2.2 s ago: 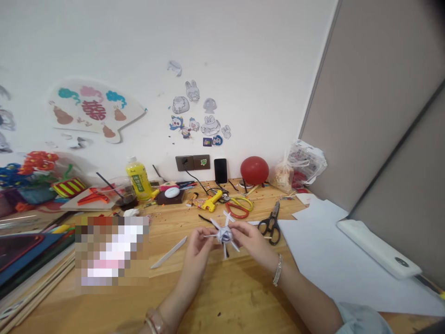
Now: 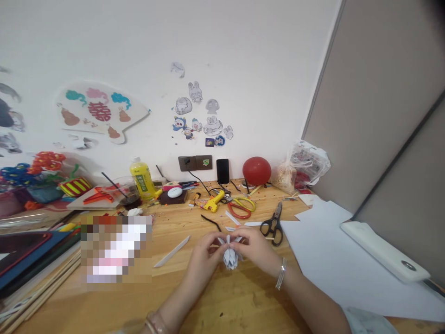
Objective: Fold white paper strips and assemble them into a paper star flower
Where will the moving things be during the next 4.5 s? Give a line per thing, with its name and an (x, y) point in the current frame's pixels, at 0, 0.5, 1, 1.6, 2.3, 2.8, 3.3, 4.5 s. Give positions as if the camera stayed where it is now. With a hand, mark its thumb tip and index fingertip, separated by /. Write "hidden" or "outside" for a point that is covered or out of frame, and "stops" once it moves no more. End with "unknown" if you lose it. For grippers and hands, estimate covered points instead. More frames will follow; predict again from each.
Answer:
white paper star flower: (230, 252) (230, 250) (231, 251) (232, 257) (232, 257) (231, 253) (231, 251) (229, 241)
left hand: (228, 244)/(228, 241) (225, 245)/(226, 242) (225, 248)/(227, 249) (227, 250)/(228, 250) (229, 252)/(229, 254) (228, 245)/(229, 250) (230, 243)/(230, 250) (234, 255)/(230, 226)
right hand: (230, 244)/(226, 242) (230, 242)/(228, 241) (231, 245)/(232, 249) (232, 248)/(234, 251) (231, 250)/(231, 249) (231, 245)/(232, 245) (231, 241)/(233, 249) (234, 233)/(233, 232)

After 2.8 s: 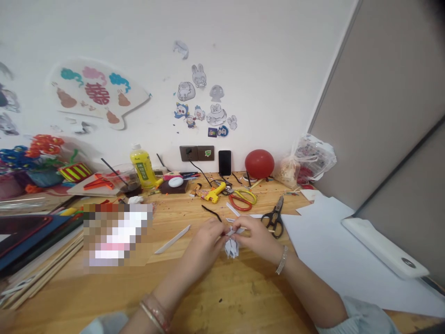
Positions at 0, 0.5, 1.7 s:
white paper star flower: (232, 243) (231, 241) (229, 231)
left hand: (228, 236)/(229, 240) (231, 234)/(230, 240) (234, 245)/(231, 217)
right hand: (232, 236)/(233, 236) (232, 232)/(233, 239) (235, 224)/(234, 223)

